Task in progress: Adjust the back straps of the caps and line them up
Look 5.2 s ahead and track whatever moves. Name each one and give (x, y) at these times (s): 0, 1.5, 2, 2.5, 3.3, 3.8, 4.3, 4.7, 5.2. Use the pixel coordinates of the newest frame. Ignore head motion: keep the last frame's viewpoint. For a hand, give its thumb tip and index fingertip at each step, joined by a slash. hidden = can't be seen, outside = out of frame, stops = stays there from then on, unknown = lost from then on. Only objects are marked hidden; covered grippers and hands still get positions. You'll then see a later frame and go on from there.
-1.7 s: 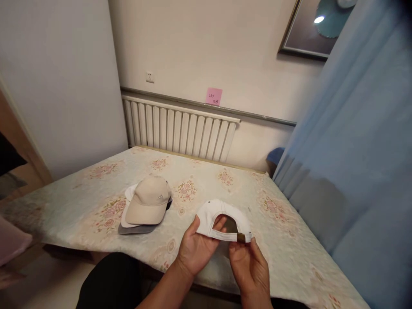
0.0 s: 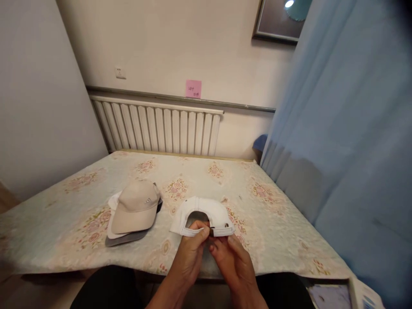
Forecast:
white cap with small dark logo and brass buckle: (204, 214) (202, 216) (201, 216) (200, 218) (199, 219) (199, 217) (199, 219) (200, 219) (198, 222)
left hand: (209, 228)/(208, 234) (211, 238)/(210, 236) (208, 237)/(208, 236) (206, 236)/(208, 236) (205, 238)/(206, 239) (200, 232)/(204, 237) (202, 238)/(203, 241) (205, 240)/(205, 244) (206, 241)/(204, 245)
right hand: (228, 235)/(222, 220) (222, 231)/(223, 221) (220, 231)/(221, 219) (222, 232)/(219, 228) (221, 231)/(217, 227) (221, 231)/(216, 228) (219, 232)/(218, 226) (218, 235)/(217, 231) (216, 237)/(215, 231)

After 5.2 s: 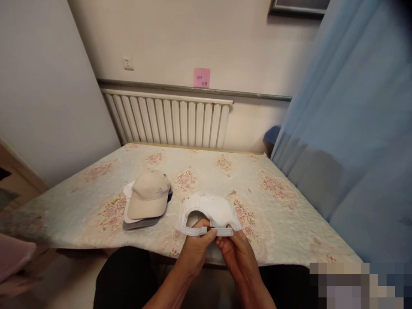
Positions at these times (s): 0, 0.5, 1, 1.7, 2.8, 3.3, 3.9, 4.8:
white cap with small dark logo and brass buckle: (209, 211) (208, 211) (209, 211) (207, 215) (207, 217) (206, 219) (205, 220) (202, 221)
left hand: (217, 229)/(215, 232) (217, 229)/(214, 232) (212, 258)/(212, 263) (213, 239)/(218, 238) (219, 231)/(216, 239) (217, 233)/(213, 240) (213, 232)/(208, 238) (206, 240)/(203, 244)
right hand: (227, 226)/(226, 220) (226, 228)/(227, 219) (226, 228)/(227, 220) (227, 226)/(225, 223) (221, 238)/(219, 227) (222, 239)/(222, 219) (219, 249)/(219, 223) (211, 250)/(211, 226)

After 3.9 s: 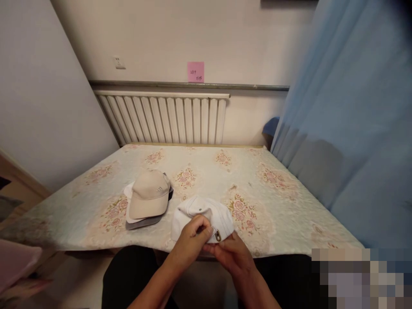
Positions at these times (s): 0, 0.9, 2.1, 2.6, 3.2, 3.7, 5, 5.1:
left hand: (212, 228)/(208, 234) (206, 236)/(203, 240) (208, 239)/(205, 238) (206, 243)/(209, 237) (211, 248)/(212, 254) (204, 231)/(205, 236) (204, 222)/(204, 218) (206, 220)/(207, 217)
right hand: (219, 244)/(218, 218) (211, 246)/(211, 222) (208, 247)/(209, 227) (209, 247)/(211, 227) (215, 239)/(215, 224) (215, 239)/(216, 222) (226, 224)/(225, 208) (226, 222)/(225, 208)

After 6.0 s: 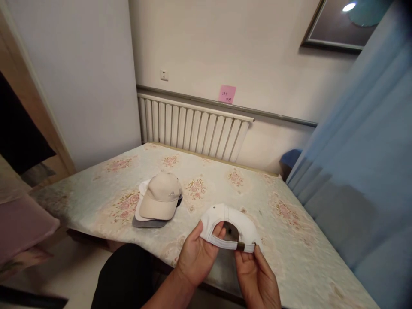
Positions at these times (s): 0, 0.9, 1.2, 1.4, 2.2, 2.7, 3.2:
left hand: (204, 222)/(211, 215) (206, 220)/(217, 213) (202, 218)/(214, 211) (202, 218)/(214, 211) (201, 217)/(213, 209) (200, 217)/(213, 208) (204, 226)/(221, 220)
right hand: (255, 242)/(257, 230) (259, 242)/(255, 230) (262, 242)/(256, 229) (264, 242)/(260, 228) stops

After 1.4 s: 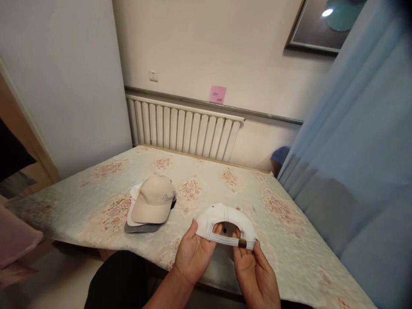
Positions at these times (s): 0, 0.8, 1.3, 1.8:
left hand: (196, 219)/(208, 211) (195, 218)/(206, 209) (193, 218)/(206, 208) (197, 227)/(214, 220)

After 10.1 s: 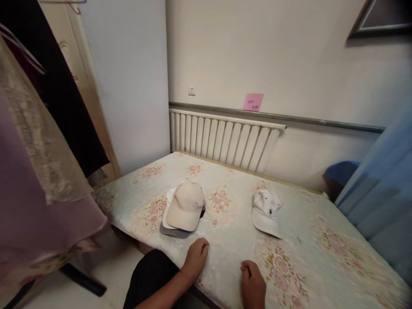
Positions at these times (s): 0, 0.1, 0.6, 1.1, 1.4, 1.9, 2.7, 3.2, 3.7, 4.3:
beige cap: (187, 205) (187, 205) (188, 205) (188, 206) (193, 207) (208, 221) (239, 253) (243, 260) (255, 278) (243, 286)
left hand: (206, 247)/(209, 250) (196, 240)/(199, 241) (179, 213)/(171, 209) (180, 212)/(172, 205) (186, 211)/(184, 206) (200, 221)/(203, 214) (226, 262)/(231, 230) (216, 231)/(237, 232) (217, 229)/(227, 233) (219, 229)/(220, 230)
right hand: (245, 267)/(242, 265) (245, 268)/(242, 266) (245, 267)/(242, 266) (245, 267)/(242, 266) (245, 267)/(242, 265) (245, 266)/(241, 265) (249, 296)/(250, 279) (269, 294)/(258, 278) (288, 297)/(279, 282) (275, 299)/(261, 280)

